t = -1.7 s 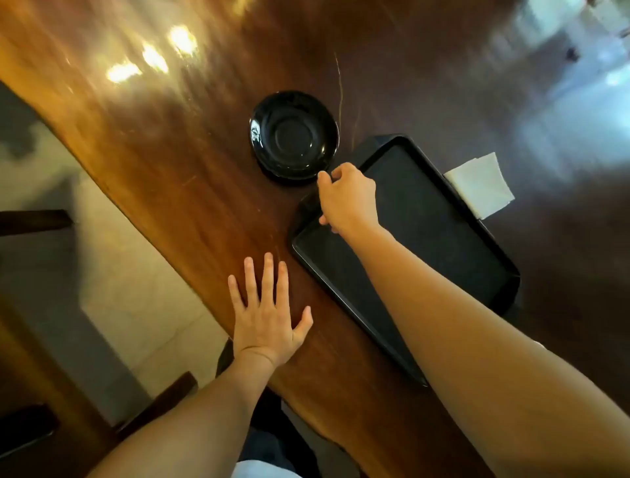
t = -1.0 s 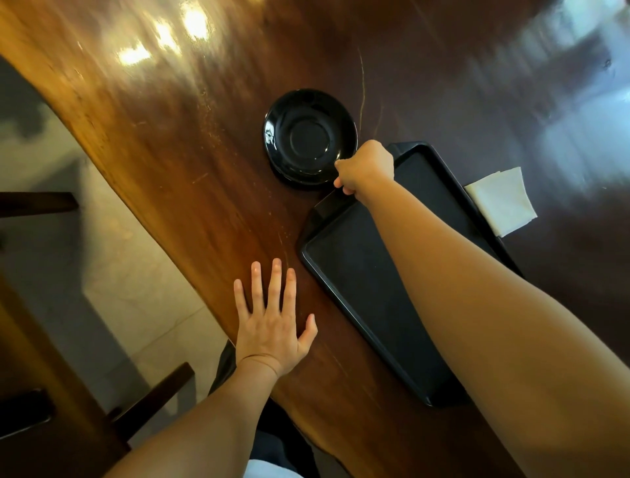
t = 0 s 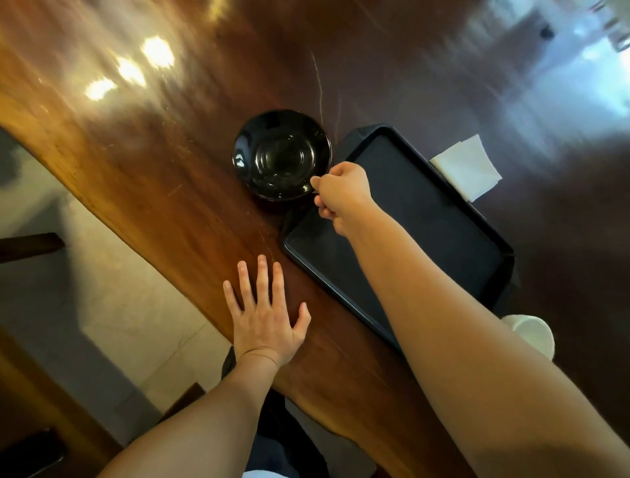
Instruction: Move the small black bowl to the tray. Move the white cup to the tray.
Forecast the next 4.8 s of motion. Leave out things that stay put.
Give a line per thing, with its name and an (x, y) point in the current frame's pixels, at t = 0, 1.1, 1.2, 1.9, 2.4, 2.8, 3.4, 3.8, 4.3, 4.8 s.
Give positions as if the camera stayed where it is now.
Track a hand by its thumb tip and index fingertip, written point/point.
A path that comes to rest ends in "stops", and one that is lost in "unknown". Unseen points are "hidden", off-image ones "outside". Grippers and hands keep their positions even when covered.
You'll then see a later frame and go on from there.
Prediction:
small shallow black bowl: (282, 155) (399, 173) (402, 173) (390, 176) stops
white cup: (532, 336) (532, 336) (532, 336) (532, 336) (532, 336) (532, 336) (532, 336) (526, 345) (526, 347) (539, 301)
right hand: (320, 184)/(326, 177) (405, 220)/(420, 224) (404, 220)/(419, 223) (390, 220)/(401, 223) (405, 218)/(399, 226) (465, 276)/(452, 278) (534, 363)/(538, 367) (519, 362)/(507, 363) (507, 361)/(501, 357) (524, 321)/(517, 321)

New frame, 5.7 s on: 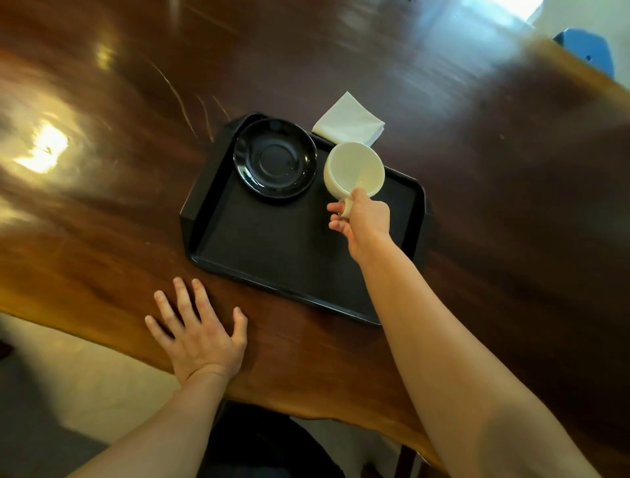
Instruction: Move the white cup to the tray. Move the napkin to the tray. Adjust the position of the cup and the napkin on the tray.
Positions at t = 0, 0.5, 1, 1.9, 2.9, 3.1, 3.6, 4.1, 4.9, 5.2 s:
white cup: (353, 172) (354, 179) (352, 183) (352, 183) (352, 183) (352, 183) (352, 183) (352, 183) (364, 185) (397, 192)
folded white napkin: (348, 121) (348, 121) (348, 121) (346, 117) (364, 129) (331, 183) (290, 243) (293, 246) stops
right hand: (355, 194)/(350, 199) (352, 199)/(349, 204) (366, 203)/(361, 212) (342, 131)/(355, 145) (366, 161)/(372, 146) (342, 211)/(344, 188) (304, 264)/(302, 242) (328, 252)/(326, 250) (355, 216)/(354, 223) (380, 219)/(379, 228)

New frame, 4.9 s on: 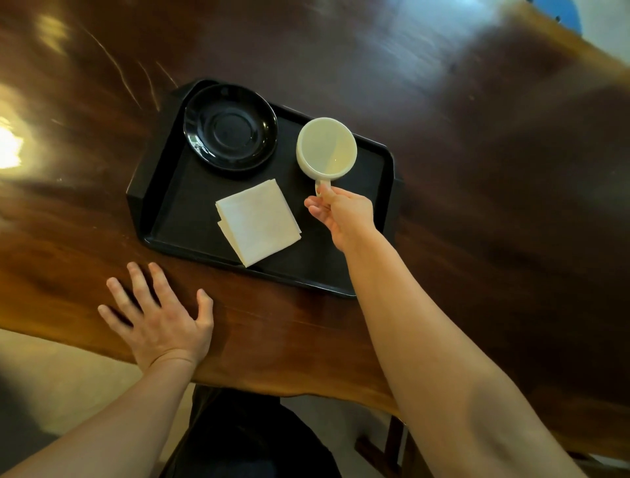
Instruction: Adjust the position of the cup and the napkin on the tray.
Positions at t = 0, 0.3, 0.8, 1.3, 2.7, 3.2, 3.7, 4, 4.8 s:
white cup: (326, 150) (362, 156) (379, 157) stops
folded white napkin: (258, 223) (258, 223) (258, 223) (258, 223) (258, 223) (258, 223) (246, 219) (254, 214) (290, 213)
right hand: (320, 185)/(320, 193) (347, 187)/(346, 196) (368, 186)/(369, 197) (269, 159)/(269, 165) (258, 172)/(260, 172) (294, 161)/(291, 162) (269, 234)/(282, 228) (281, 223)/(286, 223) (325, 226)/(325, 214)

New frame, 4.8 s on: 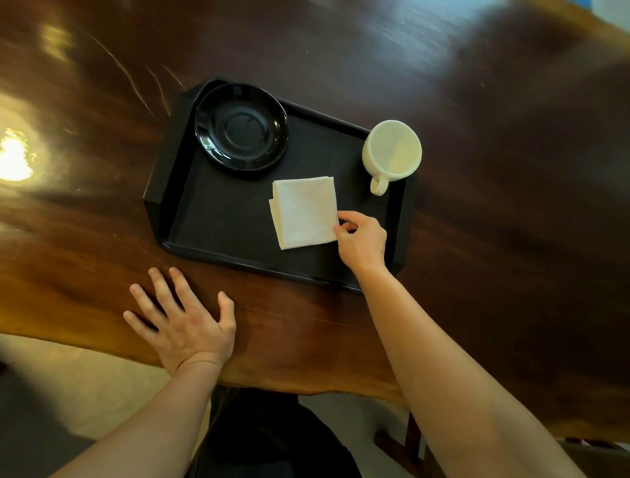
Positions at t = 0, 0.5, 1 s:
right hand: (340, 223)/(339, 211) (345, 209)/(340, 198) (348, 217)/(350, 200)

